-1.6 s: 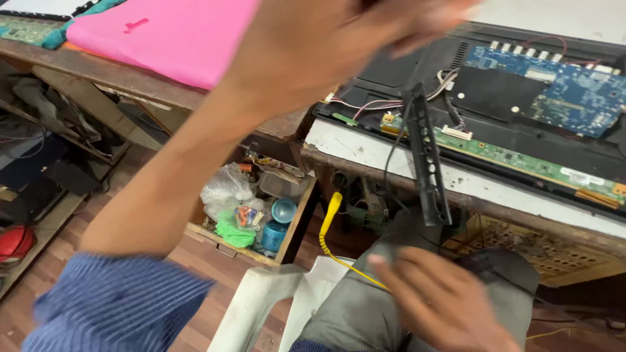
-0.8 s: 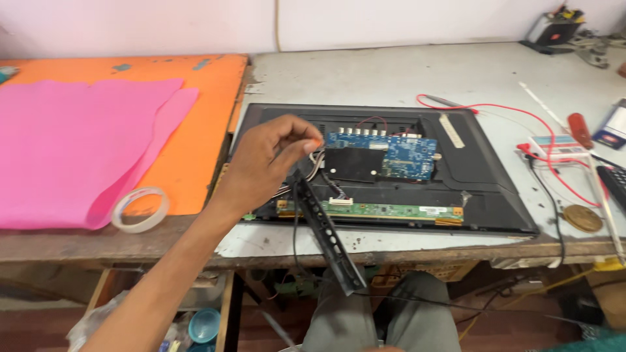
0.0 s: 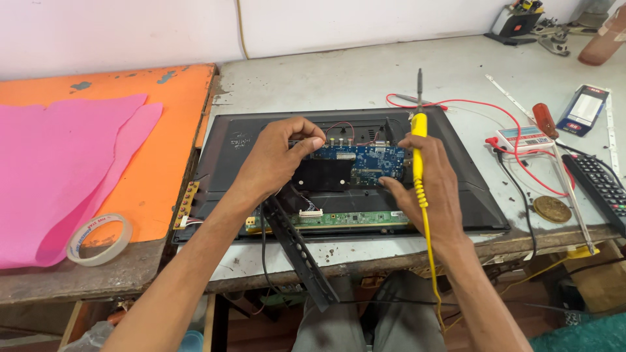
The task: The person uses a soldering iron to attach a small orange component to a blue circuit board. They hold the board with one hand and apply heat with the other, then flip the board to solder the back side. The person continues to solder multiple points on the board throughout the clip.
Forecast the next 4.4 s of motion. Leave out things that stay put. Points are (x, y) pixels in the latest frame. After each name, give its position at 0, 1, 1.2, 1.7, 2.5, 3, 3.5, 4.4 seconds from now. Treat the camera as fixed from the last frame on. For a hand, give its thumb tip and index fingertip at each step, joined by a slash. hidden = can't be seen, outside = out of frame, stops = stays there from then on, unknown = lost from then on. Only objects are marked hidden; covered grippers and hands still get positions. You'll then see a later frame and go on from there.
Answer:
yellow soldering iron: (420, 125) (407, 169) (403, 173) stops
blue circuit board: (350, 166) (351, 200) (349, 205) (343, 206) (346, 207) (344, 206) (345, 203) (345, 200)
small orange component: (321, 142) hidden hidden (356, 190) (351, 190) (354, 192) stops
left hand: (321, 141)/(320, 141) (359, 192)/(357, 181) (368, 186)/(367, 179) (354, 190)/(358, 184) (347, 191)/(358, 186) (354, 184)/(359, 182) (349, 190)/(361, 189) (353, 194)/(367, 191)
right hand: (383, 179)/(406, 143) (398, 201)/(396, 190) (395, 208)/(394, 195) (383, 211)/(387, 200) (387, 215)/(390, 202) stops

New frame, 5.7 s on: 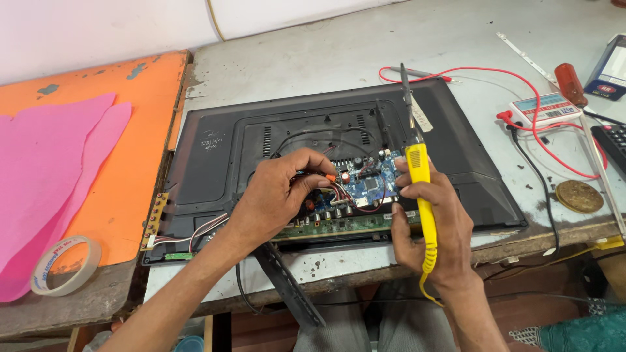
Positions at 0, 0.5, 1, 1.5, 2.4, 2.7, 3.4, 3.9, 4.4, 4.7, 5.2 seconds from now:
yellow soldering iron: (417, 158) (421, 157) (423, 159) (422, 162) (434, 160) (424, 169) (402, 188) (417, 163) (421, 162) (416, 164) (416, 163)
small orange component: (331, 178) (347, 182) (356, 187) (360, 190) stops
left hand: (325, 177)/(333, 174) (343, 184)/(348, 178) (352, 190)/(357, 182) (356, 193)/(360, 186) (355, 194)/(357, 185) (354, 192)/(359, 185) (352, 194)/(358, 186) stops
right hand: (398, 204)/(409, 187) (370, 201)/(417, 199) (371, 199)/(421, 200) (374, 198)/(424, 204) (374, 203)/(432, 203) (371, 205)/(420, 212) (366, 209)/(399, 230) (380, 202)/(421, 203) (384, 199)/(426, 204) (374, 203)/(422, 198) (374, 202)/(422, 193)

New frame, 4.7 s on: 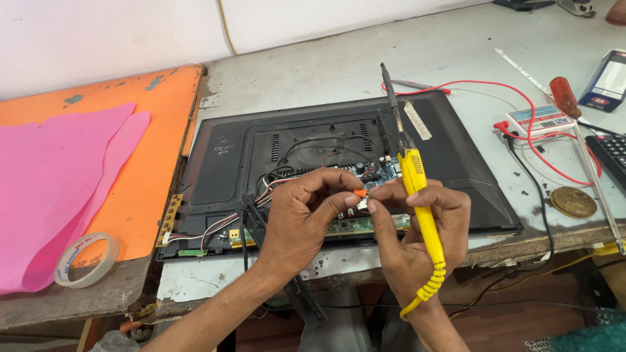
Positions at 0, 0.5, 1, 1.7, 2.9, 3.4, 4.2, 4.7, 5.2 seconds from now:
yellow soldering iron: (412, 165) (412, 165) (414, 166) (426, 167) (444, 180) stops
left hand: (356, 198)/(359, 188) (356, 197)/(358, 188) (353, 198)/(356, 189) (353, 198)/(357, 188) (346, 184)/(359, 183) (343, 189)/(355, 188) stops
right hand: (374, 201)/(417, 196) (374, 201)/(416, 192) (374, 202)/(419, 192) (387, 201)/(429, 194) (398, 209)/(435, 201) stops

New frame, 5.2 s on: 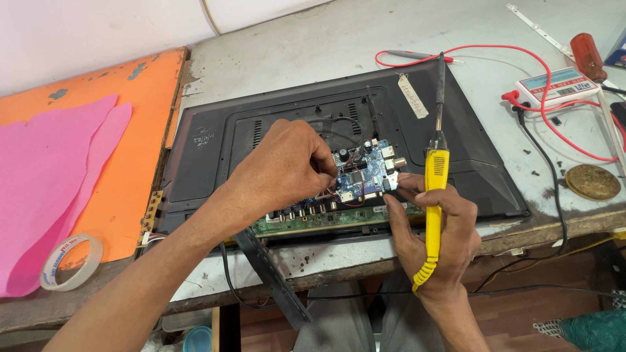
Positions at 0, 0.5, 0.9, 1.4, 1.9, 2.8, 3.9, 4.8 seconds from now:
yellow soldering iron: (437, 164) (438, 164) (438, 164) (438, 162) (438, 149) (395, 256) (387, 233) (389, 228)
blue circuit board: (338, 180) (339, 180) (338, 180) (338, 180) (338, 173) (322, 145) (321, 140) (319, 138)
small orange component: hidden hidden (332, 183) (331, 176) (329, 168) hidden hidden hidden
left hand: (326, 180)/(333, 178) (328, 180)/(332, 178) (321, 182)/(330, 180) (326, 223)/(334, 183) (319, 198)/(327, 166) (313, 145)/(324, 130) (309, 139)/(320, 125) (307, 138)/(318, 124)
right hand: (387, 198)/(426, 191) (387, 196)/(427, 191) (387, 198)/(426, 192) (388, 196)/(428, 190) (384, 184)/(424, 179) (420, 287)/(412, 252) (405, 259)/(399, 225) (406, 255)/(402, 221)

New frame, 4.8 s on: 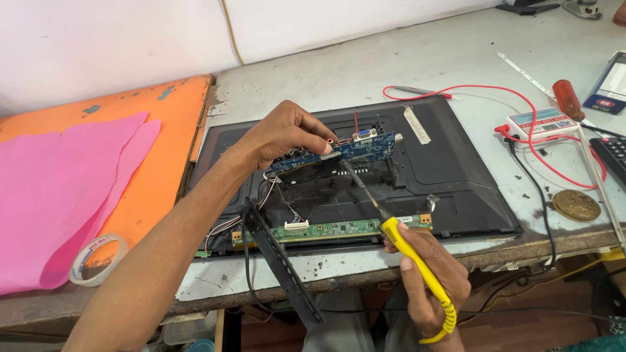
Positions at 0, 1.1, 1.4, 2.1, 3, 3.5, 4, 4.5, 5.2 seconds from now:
yellow soldering iron: (392, 230) (398, 222) (402, 218) (403, 217) (401, 218) (417, 231) (429, 144) (423, 156) (422, 155)
blue circuit board: (332, 155) (330, 156) (330, 156) (330, 154) (329, 155) (330, 157) (341, 175) stops
left hand: (323, 153)/(331, 143) (323, 153)/(332, 144) (322, 153)/(331, 144) (322, 153)/(331, 144) (321, 152)/(332, 143) (324, 156)/(332, 146) (327, 196)/(333, 170) (336, 207)/(337, 182) (329, 176)/(343, 177)
right hand: (407, 254)/(404, 223) (416, 249)/(407, 218) (421, 244)/(411, 216) (425, 244)/(414, 216) (421, 244)/(410, 216) (434, 256)/(430, 225) (384, 185)/(411, 158) (381, 191)/(405, 166) (378, 192)/(404, 166)

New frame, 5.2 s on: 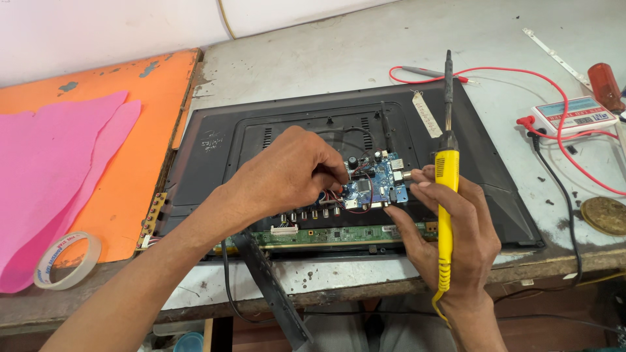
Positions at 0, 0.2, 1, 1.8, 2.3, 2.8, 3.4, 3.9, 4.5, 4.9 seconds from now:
yellow soldering iron: (447, 165) (448, 166) (446, 166) (446, 165) (446, 166) (477, 246) (410, 271) (399, 251) stops
blue circuit board: (345, 186) (346, 187) (345, 187) (346, 187) (345, 188) (341, 176) (331, 162) (331, 155) stops
small orange component: (343, 188) (342, 188) (338, 189) (339, 183) (338, 184) (338, 169) hidden hidden hidden hidden
left hand: (332, 183)/(348, 183) (333, 181)/(347, 182) (330, 184)/(342, 183) (327, 215)/(335, 193) (334, 224)/(340, 190) (324, 193)/(337, 165) (320, 162)/(335, 143) (319, 157)/(332, 141) stops
right hand: (389, 205)/(424, 179) (389, 206)/(425, 179) (389, 207)/(425, 180) (391, 206)/(426, 179) (390, 206)/(425, 179) (484, 291)/(494, 237) (428, 295)/(425, 260) (416, 274)/(409, 244) (410, 274)/(406, 243) (411, 272)/(405, 241)

